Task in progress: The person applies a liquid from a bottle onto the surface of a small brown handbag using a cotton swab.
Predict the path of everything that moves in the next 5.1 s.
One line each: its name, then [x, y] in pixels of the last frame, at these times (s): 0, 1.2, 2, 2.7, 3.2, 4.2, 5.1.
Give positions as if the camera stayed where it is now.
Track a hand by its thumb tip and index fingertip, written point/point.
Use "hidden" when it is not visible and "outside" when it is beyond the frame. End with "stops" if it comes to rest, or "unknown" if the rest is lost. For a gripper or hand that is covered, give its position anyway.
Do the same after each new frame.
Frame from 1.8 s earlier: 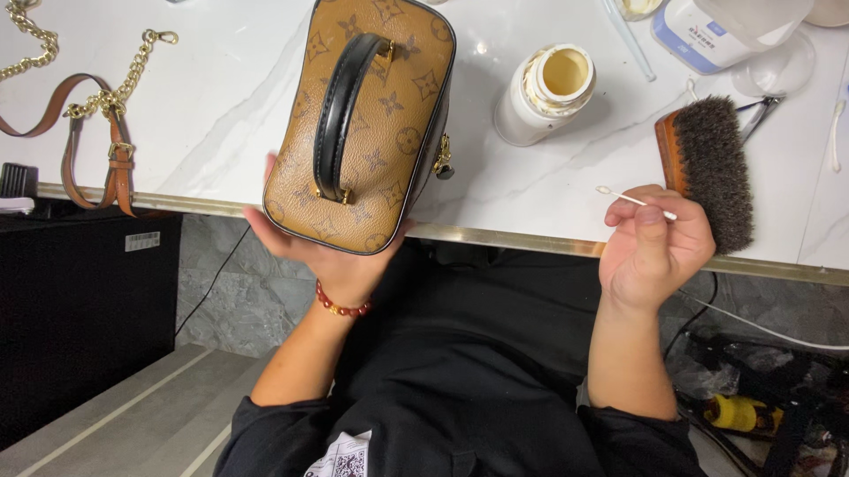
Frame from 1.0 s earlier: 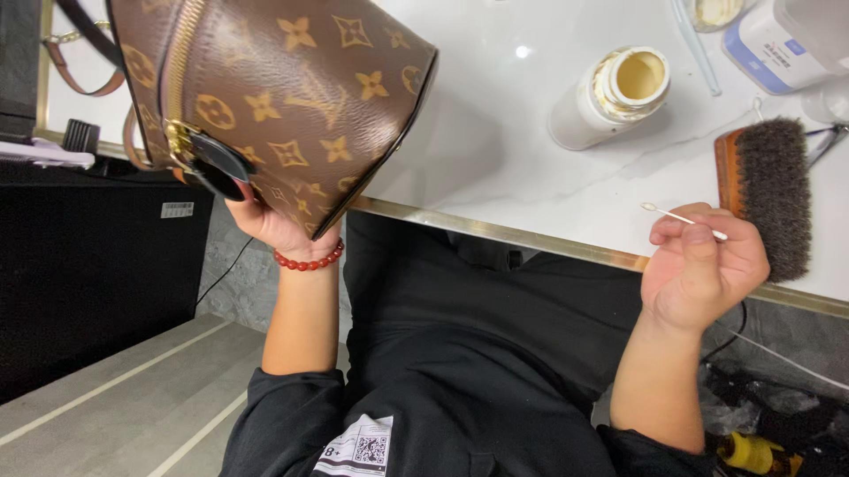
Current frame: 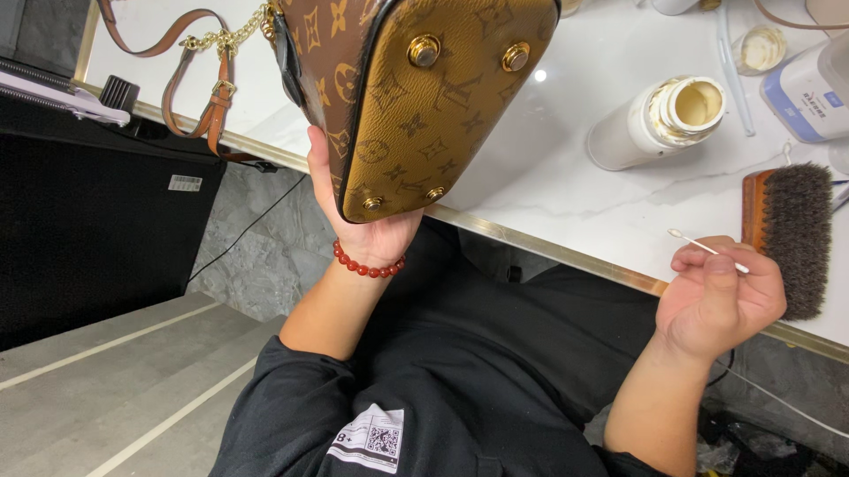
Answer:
brown monogram handbag: [411, 93] [545, 147] [531, 134] [414, 90] [485, 74] stops
white cotton swab: [708, 250] [490, 309] [524, 264] [668, 253] [726, 259] [762, 374] [718, 337]
open white bottle: [653, 123] [653, 123] [653, 123] [653, 123] [653, 123] [677, 173] [656, 183]
left hand: [309, 132]/[379, 96] [418, 190]/[483, 187] [414, 179]/[478, 167] [427, 182]/[355, 137] [536, 270]/[515, 235] [695, 176]/[729, 143] [671, 211]/[696, 196]
right hand: [722, 258]/[715, 264] [484, 323]/[509, 300] [528, 264]/[541, 247] [701, 260]/[673, 260] [762, 275]/[730, 271] [781, 388]/[793, 376] [714, 330]/[734, 327]

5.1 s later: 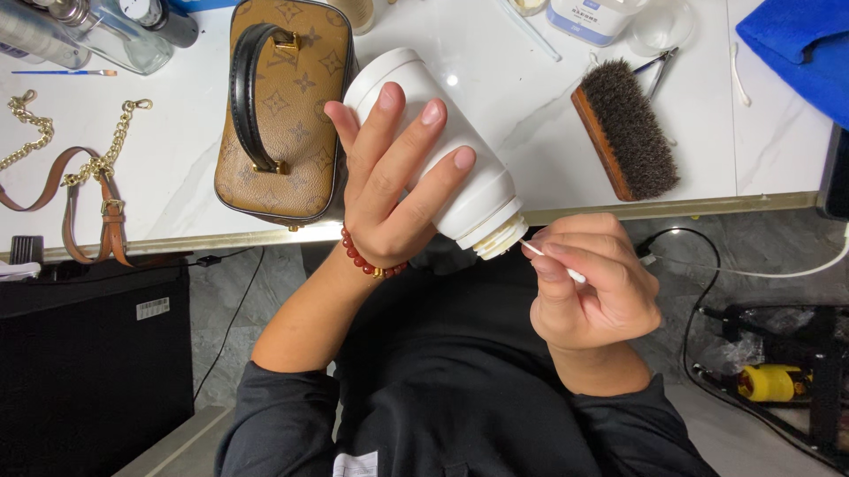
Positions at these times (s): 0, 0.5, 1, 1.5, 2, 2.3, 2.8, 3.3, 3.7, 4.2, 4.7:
brown monogram handbag: [285, 113] [285, 113] [285, 113] [285, 113] [285, 113] [285, 113] [314, 161] [320, 157] [321, 162] [321, 163] [325, 168]
white cotton swab: [543, 256] [538, 251] [553, 226] [569, 174] [445, 217] [402, 183] [372, 144] [384, 141] [369, 166] [365, 175] [389, 125]
open white bottle: [436, 150] [440, 153] [455, 159] [458, 180] [459, 92] stops
left hand: [473, 164]/[466, 147] [475, 166]/[468, 144] [499, 175]/[462, 121] [492, 206]/[454, 137] [419, 255]/[378, 233] [339, 229]/[184, 204] [361, 244]/[190, 215] [365, 248]/[202, 212] [367, 257]/[206, 214] [367, 259]/[206, 213] [369, 260]/[210, 218]
right hand: [535, 252]/[553, 240] [529, 240]/[544, 232] [558, 222]/[554, 228] [597, 174]/[576, 191] [472, 211]/[454, 209] [426, 186]/[413, 180] [386, 145]/[391, 138] [397, 145]/[398, 130] [398, 160]/[387, 145] [395, 175]/[374, 161] [401, 147]/[394, 130]

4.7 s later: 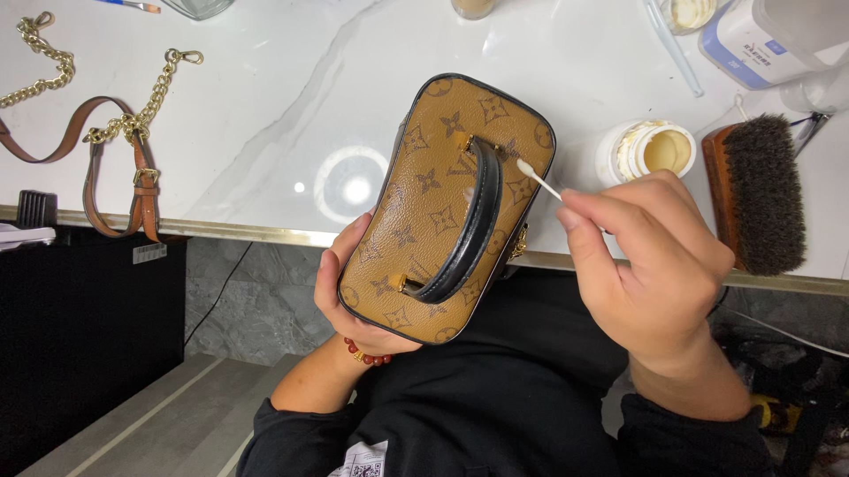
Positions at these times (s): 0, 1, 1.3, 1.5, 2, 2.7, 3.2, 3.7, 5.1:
brown monogram handbag: [446, 208] [449, 217] [451, 216] [446, 216] [452, 215] [468, 240] [471, 243] [449, 230] [469, 237]
white cotton swab: [556, 193] [557, 225] [525, 256] [540, 231] [550, 218] [506, 246] [492, 250] [489, 220] [470, 192]
left hand: [469, 309]/[321, 262] [446, 340]/[341, 249] [453, 334]/[343, 248] [453, 337]/[336, 251] [459, 329]/[344, 250] [452, 328]/[366, 310] [439, 311]/[370, 316] [327, 194]/[392, 112] [453, 93]/[494, 136]
right hand: [560, 218]/[568, 206] [571, 235]/[572, 226] [550, 251]/[558, 246] [572, 231]/[572, 223] [552, 240]/[551, 235] [527, 242]/[541, 247] [501, 250]/[515, 245] [507, 211]/[518, 209] [472, 211]/[481, 199]

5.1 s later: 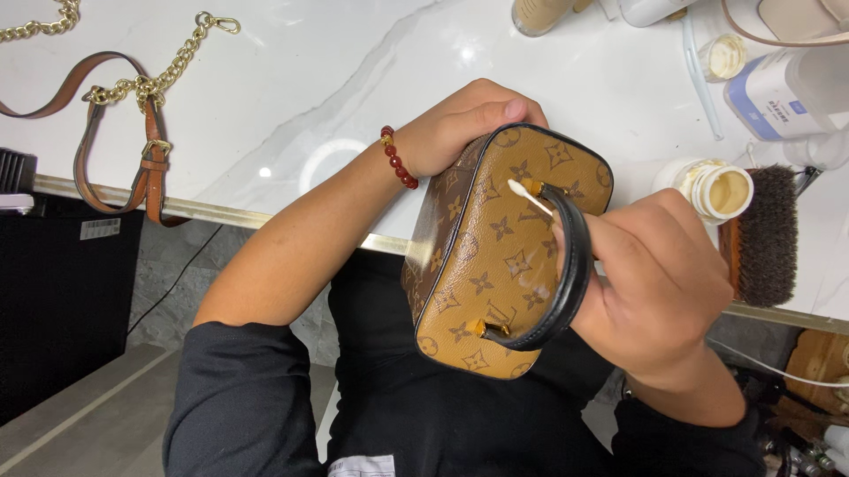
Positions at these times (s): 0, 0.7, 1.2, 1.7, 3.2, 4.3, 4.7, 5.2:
white cotton swab: [545, 209] [558, 232] [565, 267] [534, 303] [532, 259] [566, 286] [552, 312] [544, 339]
left hand: [522, 106]/[543, 153] [519, 107]/[538, 152] [503, 106]/[528, 153] [500, 106]/[523, 155] [501, 108]/[522, 157] [499, 108]/[522, 156] [495, 110]/[516, 158] [491, 109]/[516, 154]
right hand: [542, 229]/[561, 219] [574, 261]/[572, 247] [584, 293]/[586, 287] [563, 300]/[572, 291] [564, 268]/[576, 260] [587, 308]/[584, 297] [588, 311]/[587, 297] [556, 342]/[568, 328]

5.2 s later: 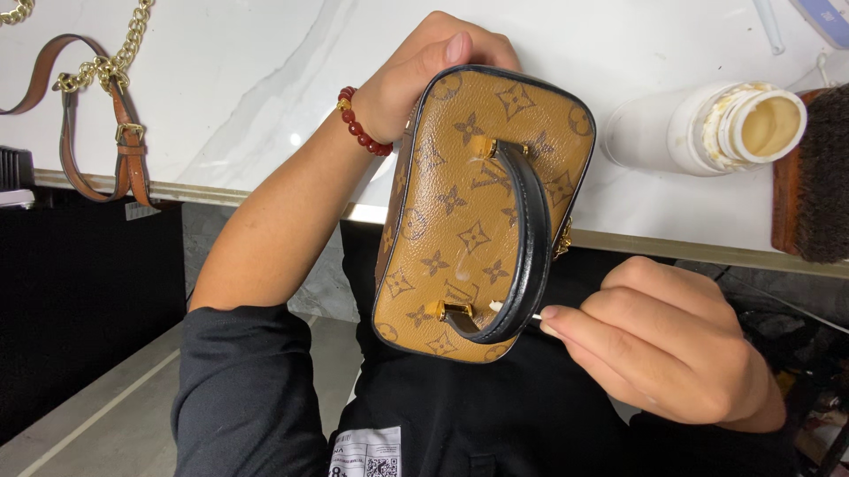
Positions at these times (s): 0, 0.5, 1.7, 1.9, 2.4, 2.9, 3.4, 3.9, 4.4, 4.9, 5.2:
brown monogram handbag: [484, 212] [487, 210] [483, 216] [483, 215] [483, 212] [482, 217] [480, 215] [476, 215] [470, 208] stops
white cotton swab: [536, 315] [559, 272] [550, 230] [553, 246] [536, 242] [621, 150] [619, 182] [564, 262] [588, 219] [611, 181] [548, 245]
left hand: [461, 48]/[509, 102] [466, 47]/[512, 102] [465, 48]/[511, 103] [467, 48]/[512, 102] [464, 44]/[510, 103] [466, 50]/[515, 106] [463, 45]/[515, 103] [457, 43]/[512, 102] [452, 44]/[508, 104] [449, 30]/[503, 94] [448, 30]/[499, 96]
right hand: [552, 318]/[561, 303] [567, 287]/[580, 269] [575, 222]/[585, 219] [573, 237]/[584, 231] [569, 226]/[576, 223] [632, 167]/[636, 168] [637, 205]/[645, 192] [575, 248]/[596, 235] [590, 245]/[596, 237] [616, 182]/[632, 175] [575, 230]/[586, 220]

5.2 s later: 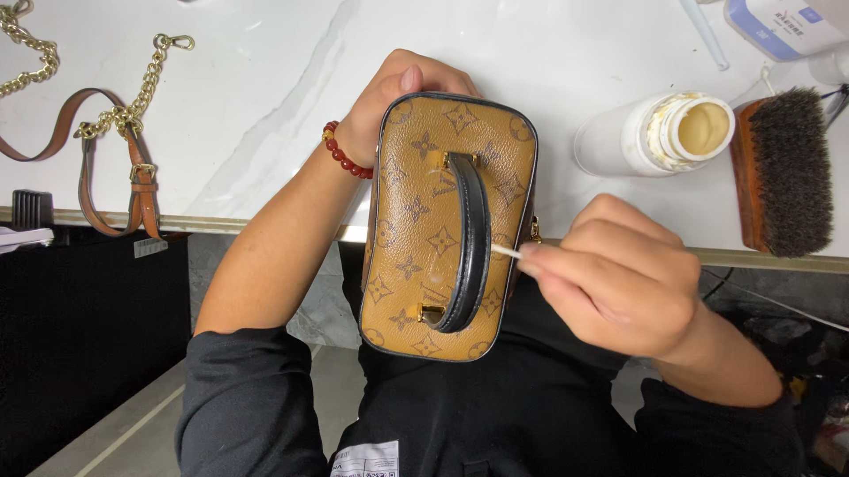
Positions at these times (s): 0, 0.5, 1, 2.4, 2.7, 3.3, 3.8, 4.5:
brown monogram handbag: [448, 225] [448, 226] [453, 220] [473, 223] [470, 223] [462, 223] [471, 225] [477, 197]
white cotton swab: [515, 254] [496, 325] [511, 260] [471, 305] [484, 292] [476, 289] [484, 301] [494, 310]
left hand: [414, 75]/[466, 127] [416, 74]/[468, 123] [412, 75]/[468, 126] [439, 74]/[439, 136] [438, 74]/[445, 133] [424, 80]/[467, 133] [438, 78]/[471, 120] [426, 71]/[453, 97]
right hand: [538, 240]/[544, 230] [514, 313]/[514, 297] [527, 273]/[525, 261] [503, 292]/[488, 277] [513, 268]/[501, 254] [506, 301]/[512, 287] [509, 299]/[511, 293] [525, 306]/[509, 285]

